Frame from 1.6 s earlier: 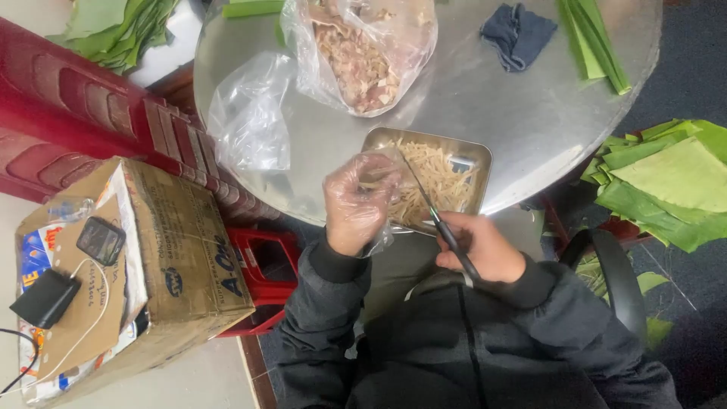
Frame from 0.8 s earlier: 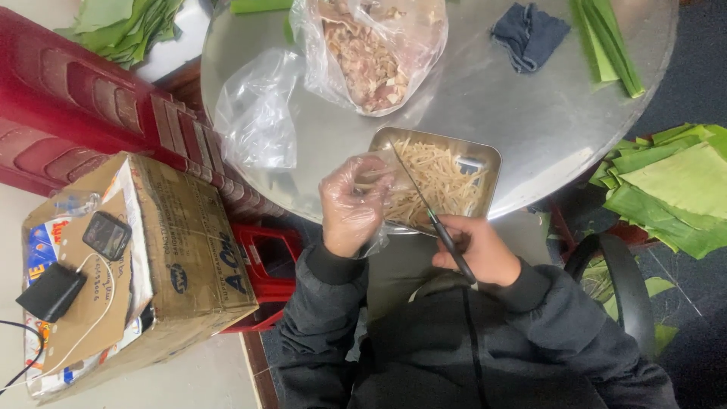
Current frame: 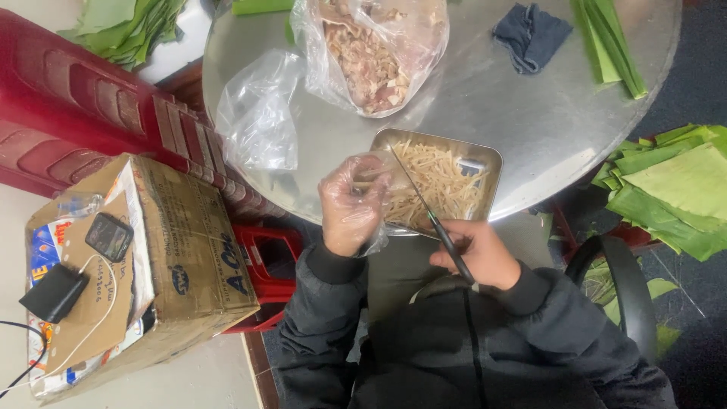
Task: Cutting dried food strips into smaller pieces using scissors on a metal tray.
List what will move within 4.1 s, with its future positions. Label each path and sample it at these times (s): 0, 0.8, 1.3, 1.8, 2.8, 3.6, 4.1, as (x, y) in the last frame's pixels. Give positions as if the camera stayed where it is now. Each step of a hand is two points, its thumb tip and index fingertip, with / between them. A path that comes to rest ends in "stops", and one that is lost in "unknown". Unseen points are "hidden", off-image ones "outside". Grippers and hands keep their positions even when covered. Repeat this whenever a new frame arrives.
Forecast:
translucent tan piece of dried food: (379, 180) (381, 178) (389, 179) (395, 184) (386, 183) stops
left hand: (394, 176)/(390, 167) (385, 168)/(365, 152) (382, 173)/(364, 160) (390, 174)/(385, 168) (374, 176)/(372, 176) (374, 185)/(375, 183) (371, 181)/(370, 179)

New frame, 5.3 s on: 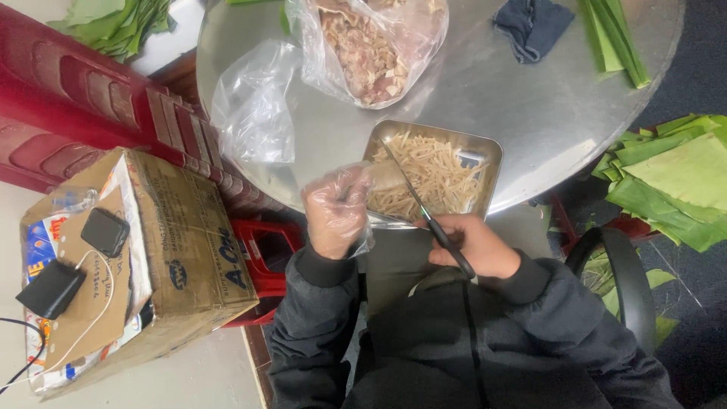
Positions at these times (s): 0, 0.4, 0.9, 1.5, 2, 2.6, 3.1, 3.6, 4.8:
left hand: (374, 169)/(373, 167) (375, 170)/(375, 170) (385, 173)/(385, 177) (369, 173)/(374, 173) (378, 177)/(380, 177) (381, 181)/(384, 186) (370, 173)/(375, 181) stops

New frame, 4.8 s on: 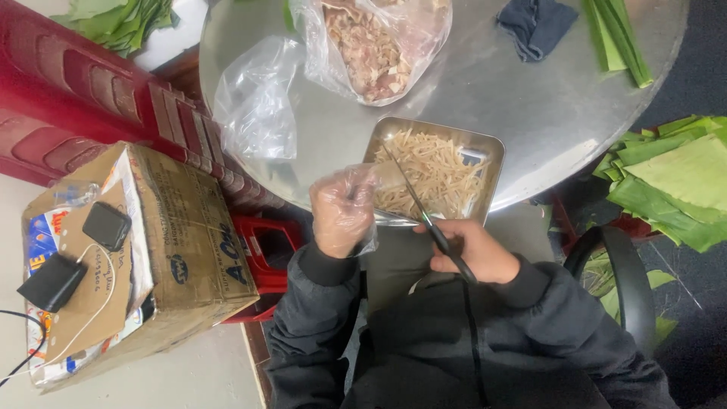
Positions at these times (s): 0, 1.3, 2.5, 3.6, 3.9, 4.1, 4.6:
left hand: (375, 170)/(380, 176) (374, 171)/(376, 186) (379, 179)/(380, 190) (383, 168)/(385, 185) (387, 178)/(386, 191) (384, 174)/(386, 189) (391, 177)/(392, 183)

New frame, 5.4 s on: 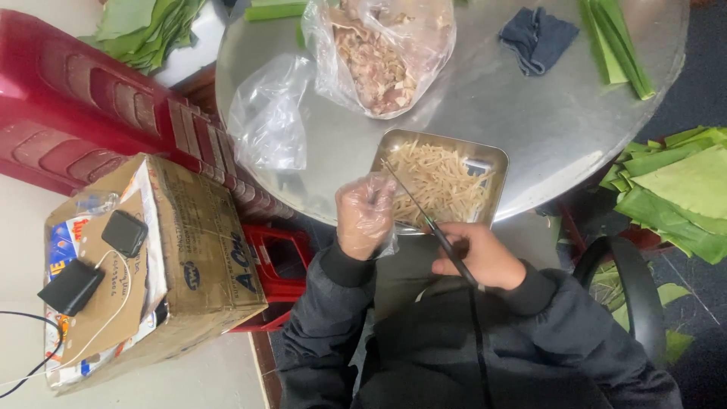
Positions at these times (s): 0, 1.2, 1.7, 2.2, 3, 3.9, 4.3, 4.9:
translucent tan piece of dried food: (394, 184) (403, 190) (393, 177) (391, 181) (402, 182) (408, 188) (406, 186) (398, 190)
left hand: (396, 177)/(397, 188) (402, 189)/(396, 211) (392, 169)/(404, 182) (388, 182)/(394, 192) (394, 181)/(394, 181) (395, 187)/(398, 187) (395, 186)/(399, 187) (389, 186)/(392, 188)

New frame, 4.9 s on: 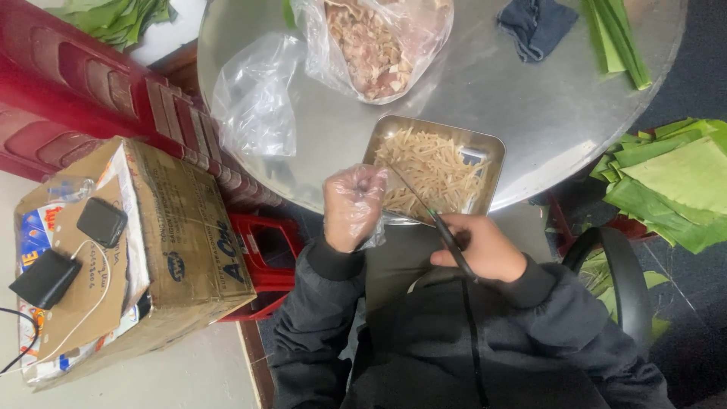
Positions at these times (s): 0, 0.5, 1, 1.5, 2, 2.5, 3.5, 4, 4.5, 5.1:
black-handled scissors: (436, 217) (435, 210) (430, 204) (438, 214) (434, 209) (430, 204) (434, 210) (430, 202) (436, 214) (434, 209)
left hand: (385, 174)/(388, 176) (383, 173)/(388, 176) (395, 181)/(400, 186) (384, 171)/(388, 174) (388, 174)/(391, 177) (394, 179)/(398, 182) (388, 172)/(390, 179) (399, 175)/(400, 183) (391, 168)/(392, 175) (394, 168)/(396, 175)

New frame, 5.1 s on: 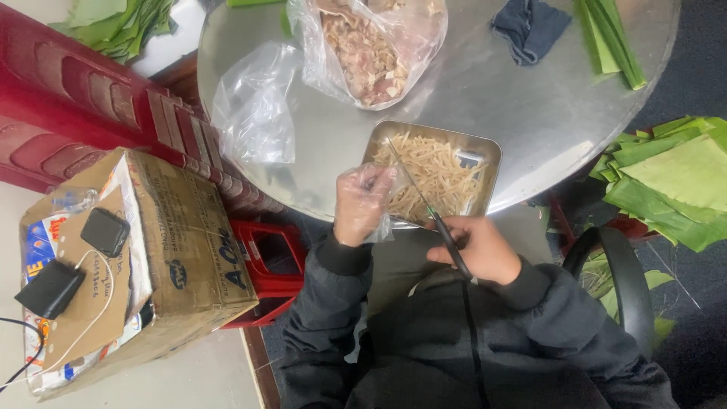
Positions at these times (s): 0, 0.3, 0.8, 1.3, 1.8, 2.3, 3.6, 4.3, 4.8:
left hand: (392, 173)/(394, 180) (398, 165)/(401, 175) (393, 176)/(399, 182) (397, 176)/(402, 184) (388, 174)/(390, 190) (395, 175)/(398, 192) (398, 176)/(395, 196) (396, 174)/(402, 189) (397, 182)/(398, 197)

